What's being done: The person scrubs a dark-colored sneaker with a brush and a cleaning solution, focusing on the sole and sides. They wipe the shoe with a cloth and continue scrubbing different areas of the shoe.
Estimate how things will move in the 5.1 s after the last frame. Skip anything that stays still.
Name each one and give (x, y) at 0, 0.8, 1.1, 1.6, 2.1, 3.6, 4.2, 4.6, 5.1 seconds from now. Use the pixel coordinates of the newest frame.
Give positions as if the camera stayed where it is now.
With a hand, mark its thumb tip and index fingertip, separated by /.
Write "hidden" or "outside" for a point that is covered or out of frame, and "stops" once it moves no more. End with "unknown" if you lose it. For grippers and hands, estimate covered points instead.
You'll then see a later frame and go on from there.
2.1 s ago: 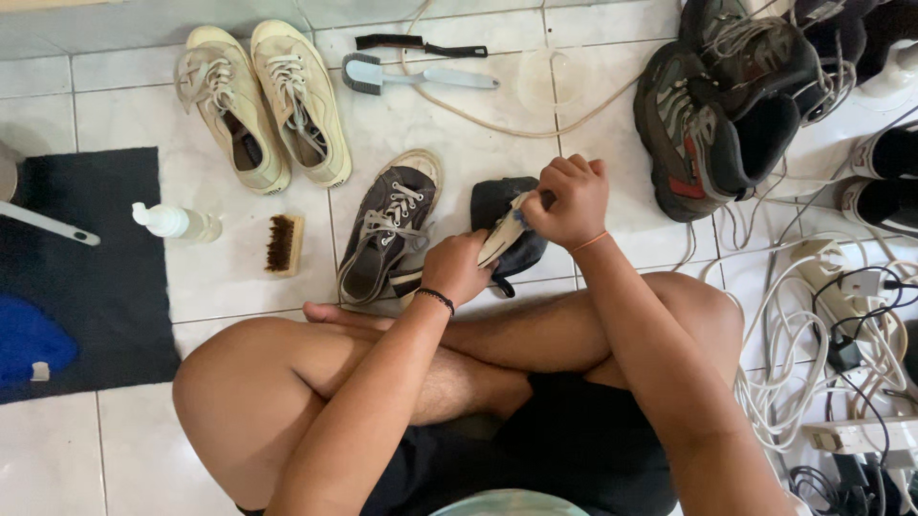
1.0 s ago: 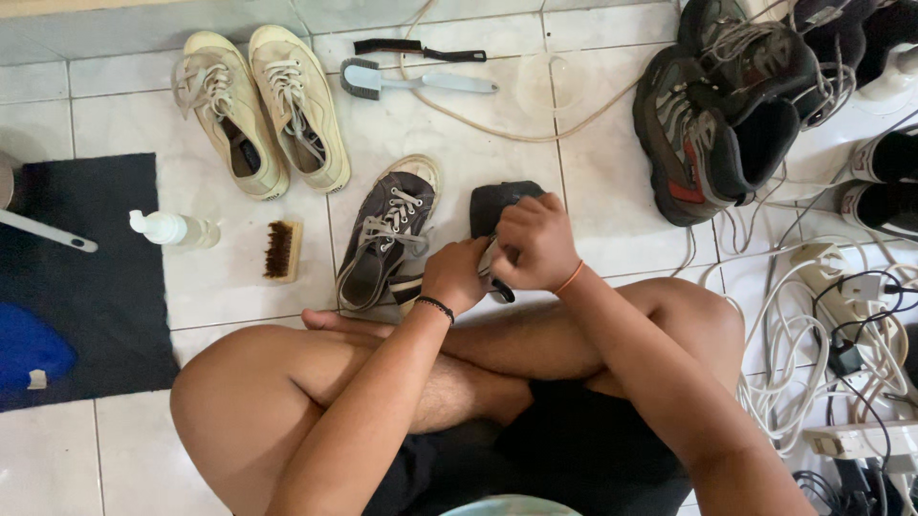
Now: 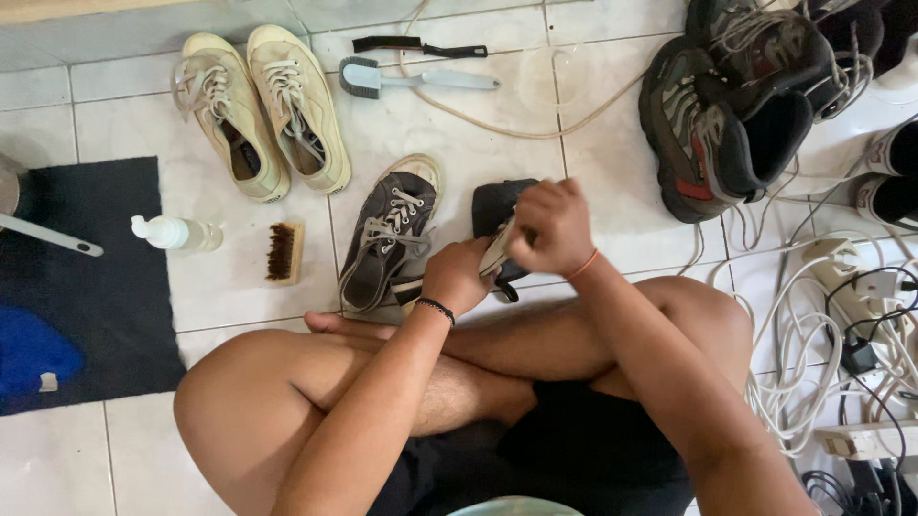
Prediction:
wooden brush with blue bristles: (526, 232) (501, 264) (538, 214) (528, 232) (514, 248) (542, 209) (514, 246) (510, 252) (517, 246)
right hand: (509, 231)/(524, 235) (482, 270)/(499, 267) (522, 211)/(537, 211) (507, 231)/(525, 231) (494, 253)/(512, 251) (531, 201)/(547, 204) (495, 243)/(513, 242) (491, 250)/(509, 251) (500, 250)/(518, 251)

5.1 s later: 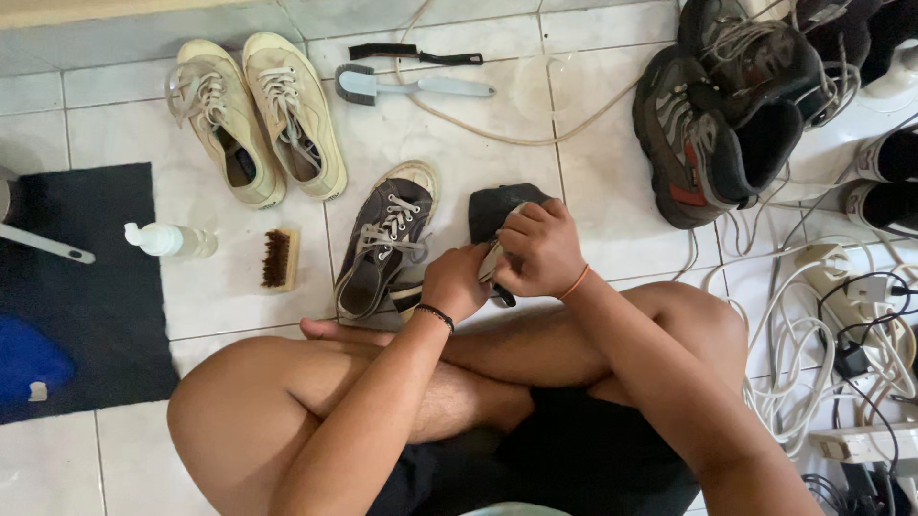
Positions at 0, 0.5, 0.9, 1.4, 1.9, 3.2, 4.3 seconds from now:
wooden brush with blue bristles: (515, 252) (538, 221) (593, 195) (556, 208) (558, 203) (557, 210) (546, 222)
right hand: (498, 256)/(516, 257) (523, 215)/(536, 219) (616, 138)/(591, 166) (553, 221)/(563, 187) (556, 211)/(553, 171) (546, 194)/(563, 200) (525, 219)/(540, 221)

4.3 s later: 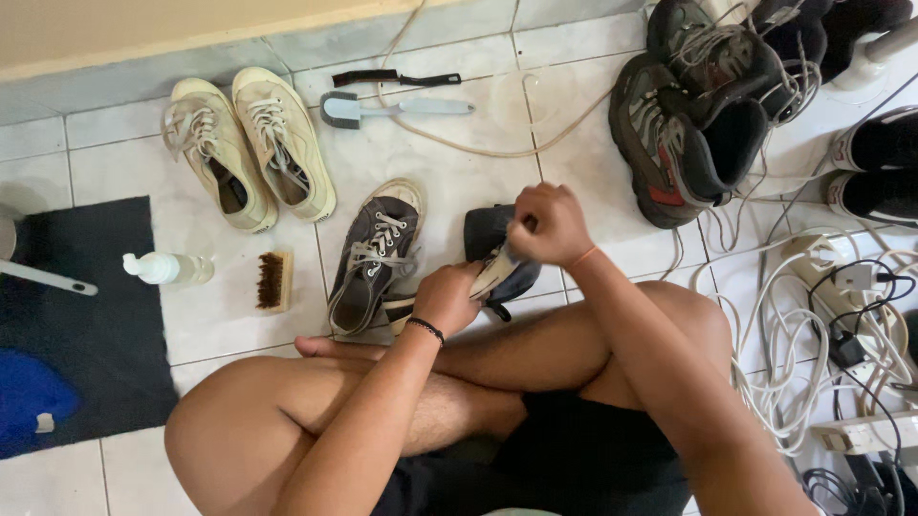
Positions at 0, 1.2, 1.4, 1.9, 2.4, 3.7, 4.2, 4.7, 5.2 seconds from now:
wooden brush with blue bristles: (526, 229) (520, 232) (539, 216) (514, 245) (528, 231) (534, 222) (502, 268) (513, 255) (524, 234)
right hand: (506, 228)/(521, 229) (500, 240)/(517, 236) (531, 202)/(546, 204) (491, 253)/(509, 249) (515, 226)/(532, 225) (519, 218)/(537, 216) (484, 277)/(503, 269) (493, 263)/(512, 259) (511, 232)/(529, 228)

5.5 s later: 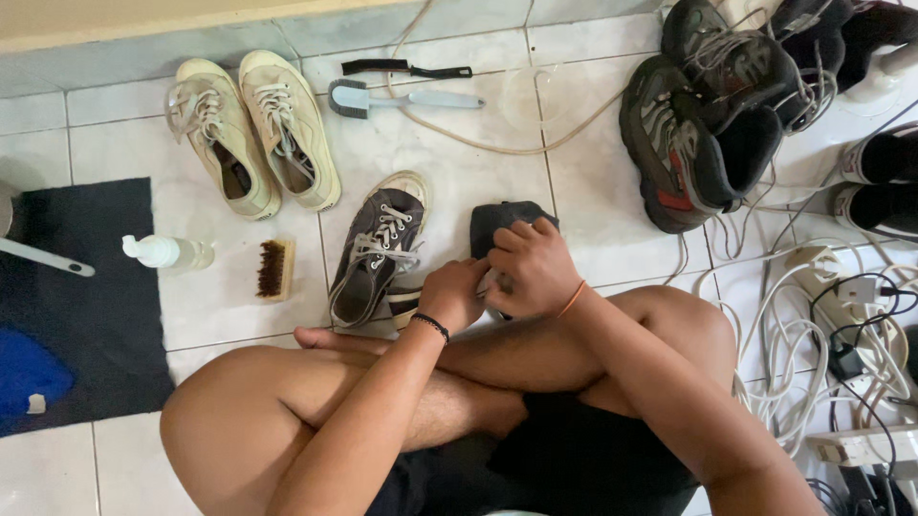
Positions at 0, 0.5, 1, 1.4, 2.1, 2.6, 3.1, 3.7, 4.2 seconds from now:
wooden brush with blue bristles: (505, 275) (499, 277) (501, 278) (526, 239) (517, 253) (516, 258) (503, 271) (523, 245) (516, 251)
right hand: (489, 286)/(506, 276) (480, 286)/(496, 278) (482, 285)/(500, 277) (507, 243)/(526, 240) (497, 259)/(516, 256) (494, 267)/(515, 262) (483, 282)/(499, 274) (506, 250)/(522, 245) (497, 260)/(514, 250)

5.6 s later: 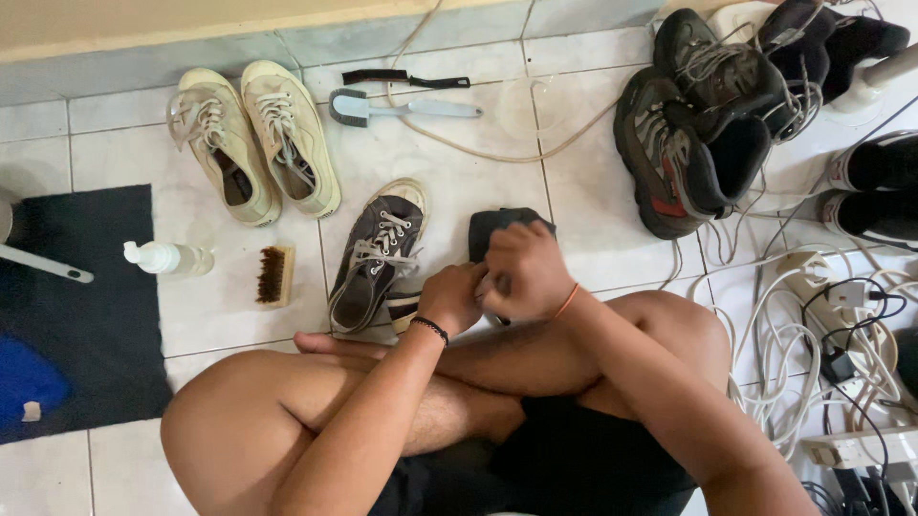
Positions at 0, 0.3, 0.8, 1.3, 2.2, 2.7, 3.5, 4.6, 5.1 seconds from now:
wooden brush with blue bristles: (501, 278) (538, 230) (541, 224) (539, 227) (502, 277) (509, 268) (539, 224) stops
right hand: (481, 288)/(501, 281) (529, 218)/(546, 221) (533, 208)/(549, 211) (530, 214)/(543, 216) (486, 291)/(503, 277) (484, 284)/(506, 269) (525, 217)/(540, 219) (528, 211)/(544, 216) (536, 214)/(552, 217)

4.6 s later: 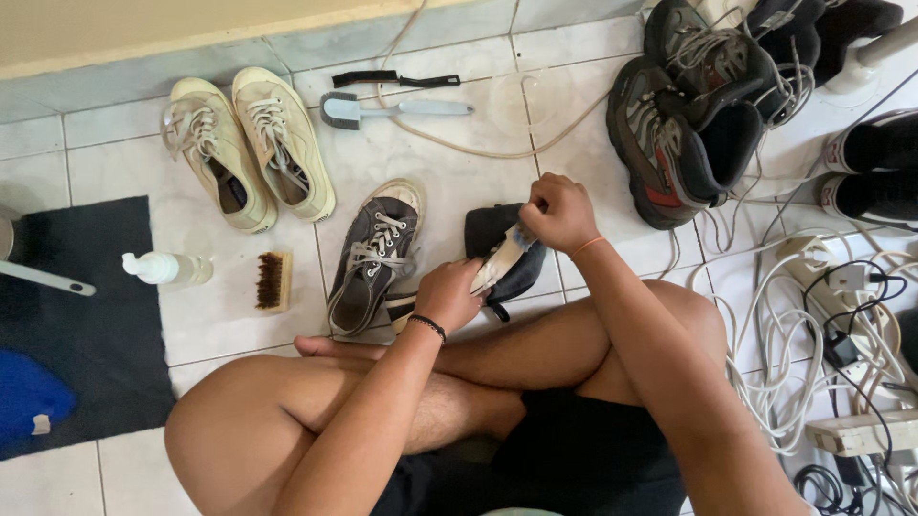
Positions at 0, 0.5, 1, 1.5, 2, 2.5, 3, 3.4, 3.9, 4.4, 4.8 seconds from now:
wooden brush with blue bristles: (532, 221) (536, 221) (540, 219) (542, 219) (530, 224) (518, 243) (517, 244) (489, 285) (492, 276) (494, 270) (532, 221)
right hand: (522, 207)/(538, 212) (530, 210)/(546, 212) (536, 204)/(551, 208) (534, 197)/(540, 210) (516, 220)/(531, 220) (504, 249)/(518, 245) (501, 247)/(516, 242) (474, 296)/(487, 283) (472, 283)/(491, 274) (479, 278)/(494, 270) (521, 209)/(536, 214)

